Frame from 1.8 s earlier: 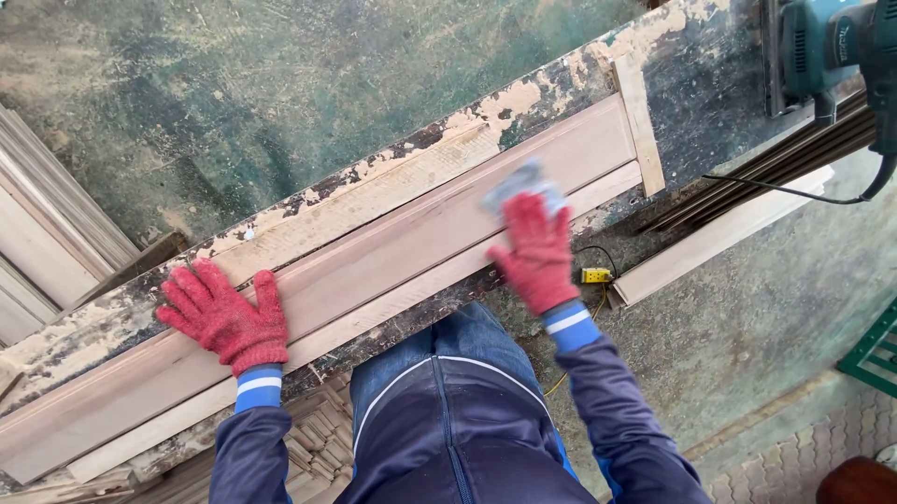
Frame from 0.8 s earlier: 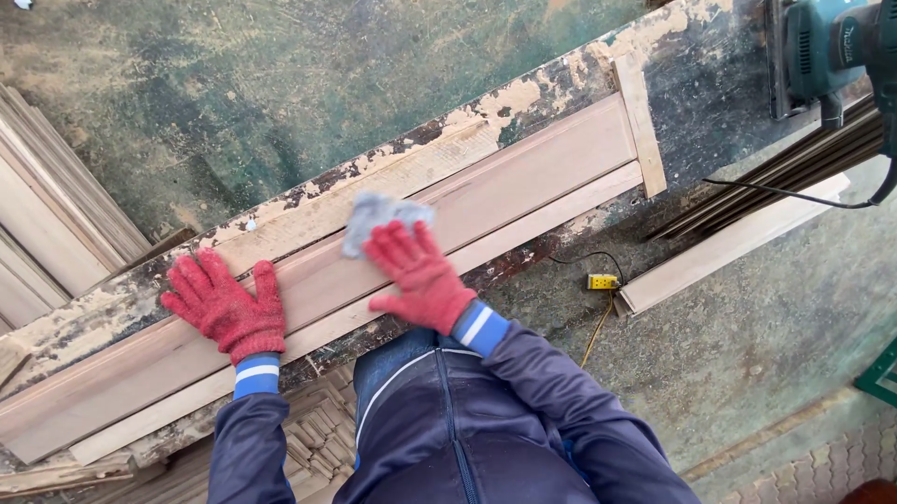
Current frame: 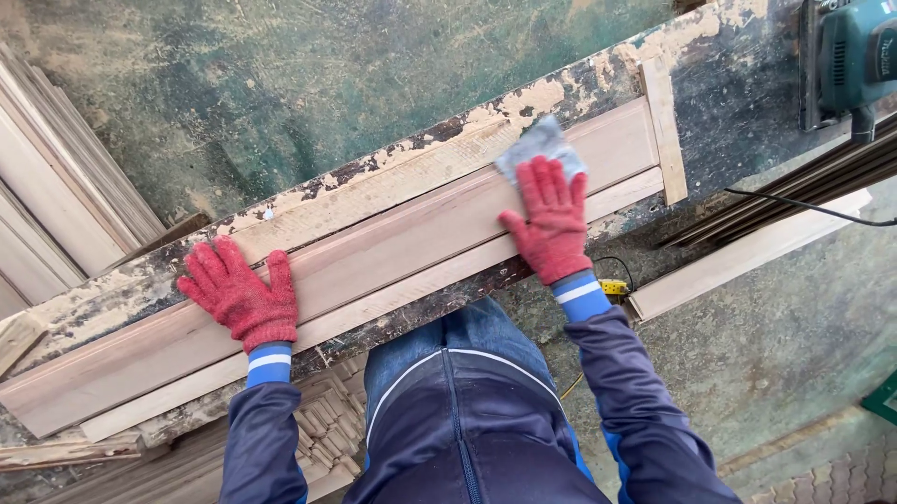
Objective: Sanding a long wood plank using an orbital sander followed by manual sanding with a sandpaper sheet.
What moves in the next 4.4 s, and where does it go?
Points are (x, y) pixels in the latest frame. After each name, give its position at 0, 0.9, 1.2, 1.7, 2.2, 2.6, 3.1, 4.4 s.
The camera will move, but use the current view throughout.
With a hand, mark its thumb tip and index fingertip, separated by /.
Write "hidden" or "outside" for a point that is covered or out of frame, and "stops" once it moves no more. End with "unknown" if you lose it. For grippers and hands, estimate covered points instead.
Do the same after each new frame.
folded gray sandpaper sheet: (540, 155) (505, 181) (415, 229) (408, 225) (447, 209) (536, 173) (623, 141) (382, 244)
right hand: (483, 221)/(506, 168) (466, 211)/(499, 168) (408, 266)/(407, 215) (401, 257)/(399, 212) (442, 236)/(441, 194) (525, 200)/(534, 159) (605, 158)/(634, 125) (390, 272)/(383, 231)

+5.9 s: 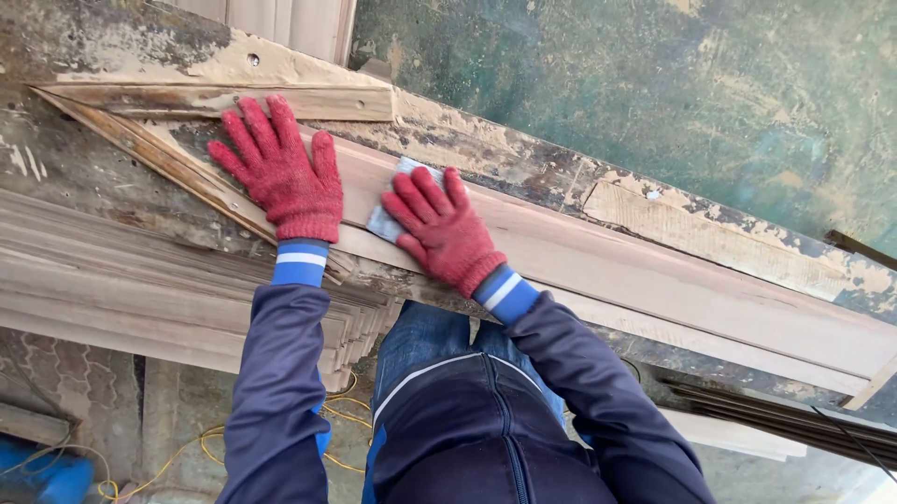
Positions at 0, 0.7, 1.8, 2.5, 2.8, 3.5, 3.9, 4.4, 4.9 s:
folded gray sandpaper sheet: (402, 200) (414, 195) (518, 236) (465, 206) (513, 223) (594, 242) (444, 194) (770, 312) (617, 267)
left hand: (328, 133)/(275, 97) (331, 130)/(275, 95) (323, 126)/(261, 90) (325, 126)/(265, 90) (328, 127)/(268, 92) (333, 121)/(275, 87) (332, 124)/(279, 82) (458, 147)/(400, 131) (537, 179)/(499, 155)
right hand: (407, 241)/(396, 193) (415, 232)/(409, 185) (497, 264)/(504, 218) (453, 238)/(458, 189) (491, 248)/(504, 205) (564, 262)/(585, 225) (435, 230)/(435, 181) (741, 333)/(767, 299) (611, 302)/(607, 261)

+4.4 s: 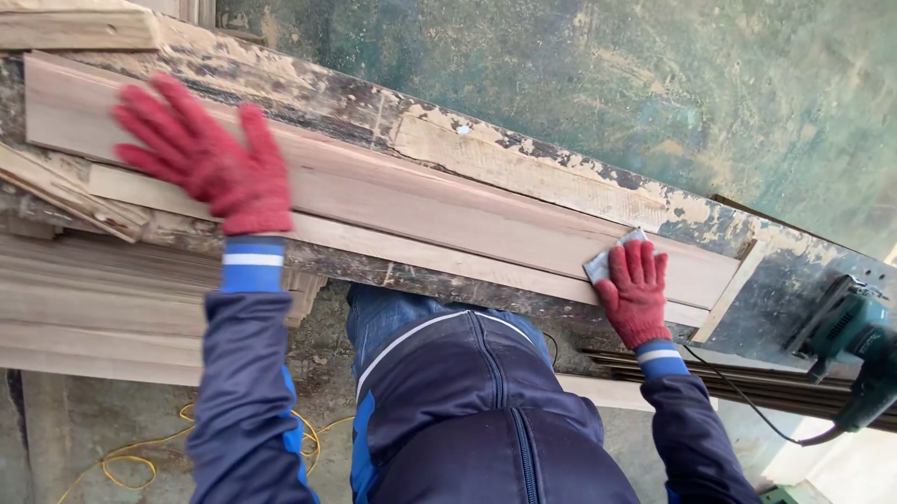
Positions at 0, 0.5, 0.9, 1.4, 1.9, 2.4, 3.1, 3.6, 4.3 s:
folded gray sandpaper sheet: (615, 259) (456, 224) (567, 240) (470, 204) (641, 255) (589, 220) (690, 262) (742, 268) (728, 271)
left hand: (250, 101)/(155, 77) (350, 134)/(297, 107) (348, 134)/(299, 107) (355, 128)/(308, 98) (431, 138)/(390, 109) (483, 162)/(450, 125) (477, 162)/(453, 122) (480, 162)/(452, 123) (497, 169)/(462, 130)
right hand: (594, 283)/(611, 247) (455, 260)/(442, 218) (551, 267)/(553, 228) (480, 243)/(472, 202) (633, 268)/(638, 239) (543, 244)/(546, 204) (682, 253)/(710, 223) (735, 252)/(771, 232) (690, 271)/(723, 253)

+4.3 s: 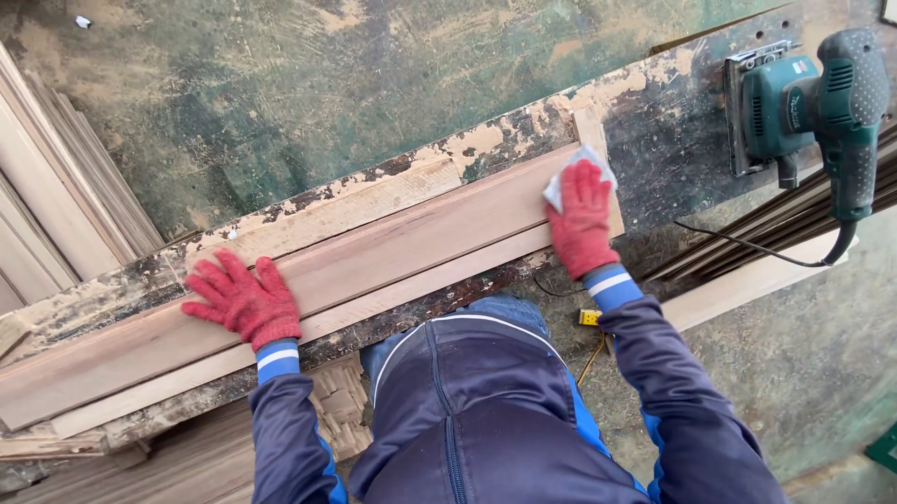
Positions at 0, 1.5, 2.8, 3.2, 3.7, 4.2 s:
folded gray sandpaper sheet: (579, 181) (585, 199) (469, 219) (554, 182) (422, 239) (342, 282)
left hand: (265, 258)/(216, 251) (292, 306)/(218, 272) (276, 313)/(180, 303) (273, 316)/(176, 307) (272, 326)/(185, 305) (272, 326)/(188, 304)
right hand: (544, 205)/(560, 169) (554, 214)/(570, 193) (451, 242)/(442, 224) (518, 204)/(529, 180) (421, 271)/(399, 246) (364, 316)/(331, 293)

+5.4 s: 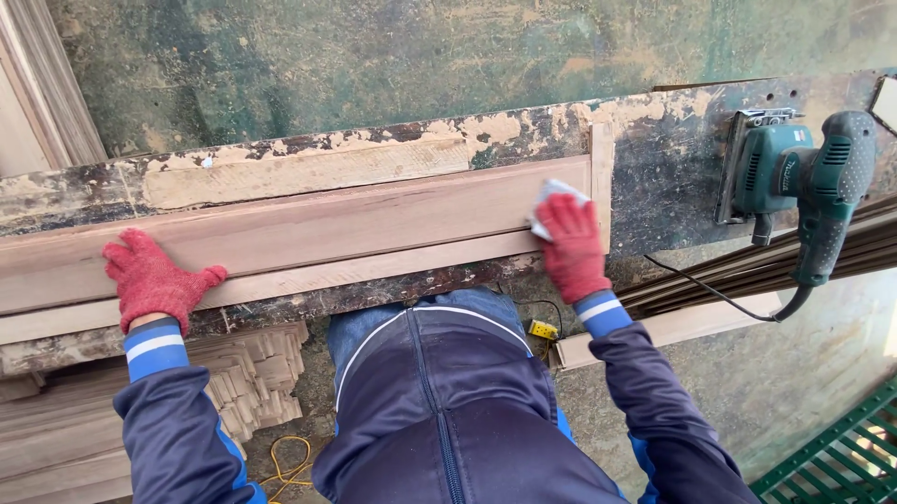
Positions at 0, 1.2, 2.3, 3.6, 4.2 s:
folded gray sandpaper sheet: (558, 209) (535, 177) (278, 242) (63, 241) outside
left hand: (219, 270)/(122, 230) (213, 268)/(119, 234) (199, 280)/(125, 248) outside outside
right hand: (541, 234)/(530, 205) (512, 214)/(501, 182) (290, 283)/(257, 258) (57, 272)/(48, 241) outside

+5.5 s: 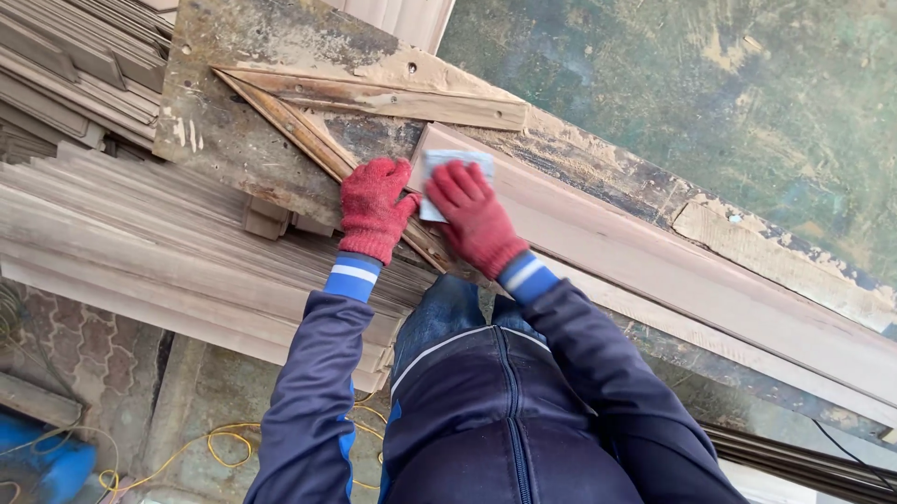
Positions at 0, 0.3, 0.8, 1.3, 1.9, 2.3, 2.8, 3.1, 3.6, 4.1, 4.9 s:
folded gray sandpaper sheet: (455, 181) (541, 229) (466, 166) (731, 277) (484, 173) (712, 287) (419, 171) (584, 255) (533, 221) (791, 309) (768, 301)
left hand: (423, 200)/(407, 165) (418, 198)/(409, 181) (422, 202)/(420, 187) (423, 207)/(415, 191) (421, 204)/(412, 193) (418, 202)/(409, 188) (397, 195)/(388, 193) (401, 199)/(390, 204) (408, 208)/(395, 208) (526, 195)/(488, 165) (642, 212)/(624, 174)
right hand: (438, 225)/(436, 186) (517, 268)/(511, 229) (452, 213)/(451, 167) (678, 280)/(702, 261) (468, 218)/(468, 170) (655, 298)/(676, 275) (400, 218)/(395, 177) (551, 288)/(554, 250) (505, 257)/(516, 217) (740, 307)/(758, 291) (735, 321)/(748, 295)

